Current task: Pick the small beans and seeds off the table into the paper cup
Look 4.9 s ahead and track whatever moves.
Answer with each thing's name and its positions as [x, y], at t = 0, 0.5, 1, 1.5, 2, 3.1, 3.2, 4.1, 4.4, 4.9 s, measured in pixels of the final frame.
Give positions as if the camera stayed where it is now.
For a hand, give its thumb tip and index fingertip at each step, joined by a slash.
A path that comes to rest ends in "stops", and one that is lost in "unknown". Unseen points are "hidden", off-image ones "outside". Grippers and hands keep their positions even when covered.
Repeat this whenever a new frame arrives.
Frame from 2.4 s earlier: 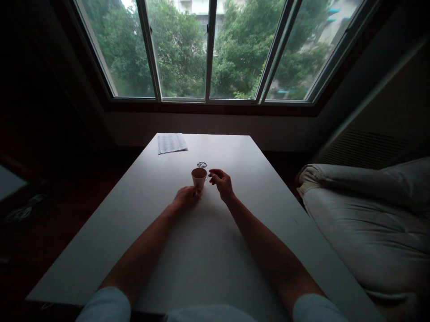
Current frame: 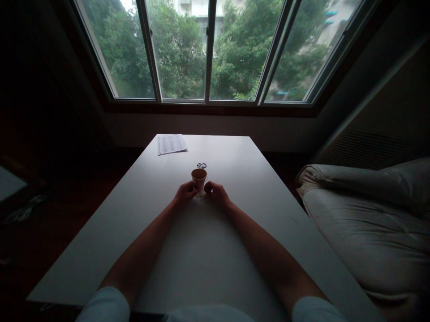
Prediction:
left hand: [199, 191]/[198, 190] [196, 187]/[198, 185] [193, 182]/[197, 176] [193, 181]/[195, 173] [193, 182]/[195, 174] [187, 181]/[189, 177] [188, 183]/[190, 180] [194, 196]/[198, 194] stops
right hand: [208, 191]/[206, 192] [209, 190]/[205, 190] [209, 191]/[206, 190] [209, 190]/[206, 190] [209, 190]/[206, 190] [211, 185]/[209, 183] [212, 184]/[210, 181] [207, 174]/[205, 172] [213, 175]/[210, 173] [208, 190]/[204, 190]

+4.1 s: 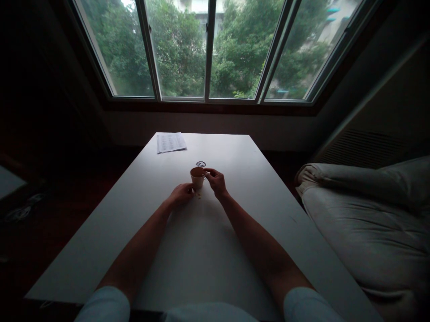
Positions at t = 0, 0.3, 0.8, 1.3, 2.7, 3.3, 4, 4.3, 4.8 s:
left hand: [192, 195]/[197, 192] [193, 195]/[197, 193] [193, 195]/[196, 194] [193, 193]/[196, 193] [191, 177]/[193, 169] [188, 178]/[190, 172] [194, 192]/[198, 190] stops
right hand: [206, 172]/[204, 170] [212, 173]/[208, 171] [206, 189]/[203, 188] [203, 193]/[199, 192] [205, 190]/[204, 190] [204, 189]/[203, 189] [210, 183]/[206, 178] [212, 181]/[209, 176] [211, 179]/[211, 176]

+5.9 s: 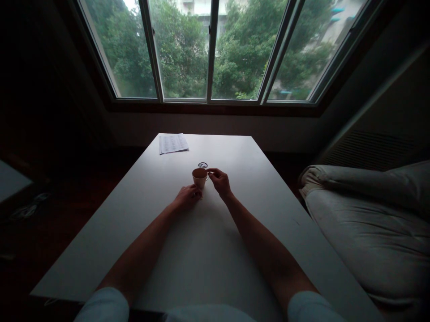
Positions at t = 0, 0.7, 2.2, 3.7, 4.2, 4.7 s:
small seed: hidden hidden [211, 182] [206, 176] hidden hidden
right hand: [209, 174]/[207, 172] [209, 188]/[205, 187] [214, 183]/[213, 181] [210, 178]/[207, 174] [207, 189]/[204, 187] [207, 192]/[202, 190]

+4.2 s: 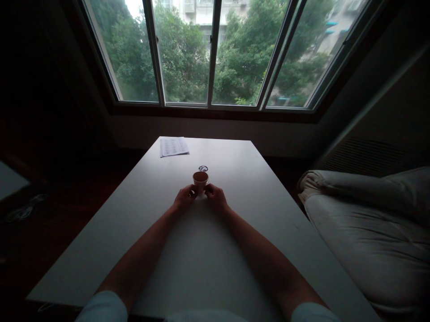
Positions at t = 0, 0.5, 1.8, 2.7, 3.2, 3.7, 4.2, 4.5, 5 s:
left hand: [197, 194]/[198, 193] [197, 194]/[198, 193] [196, 195]/[199, 194] [197, 195]/[199, 194] [199, 201]/[201, 199] [199, 202]/[201, 201] [198, 197]/[199, 196] [198, 192]/[197, 190] [199, 191]/[197, 190]
right hand: [207, 192]/[204, 191] [207, 195]/[202, 193] [208, 201]/[205, 201] [205, 197]/[204, 196] [209, 179]/[209, 179] [209, 176]/[208, 176] [210, 185]/[208, 185] [204, 191]/[203, 190] [201, 194]/[200, 191]

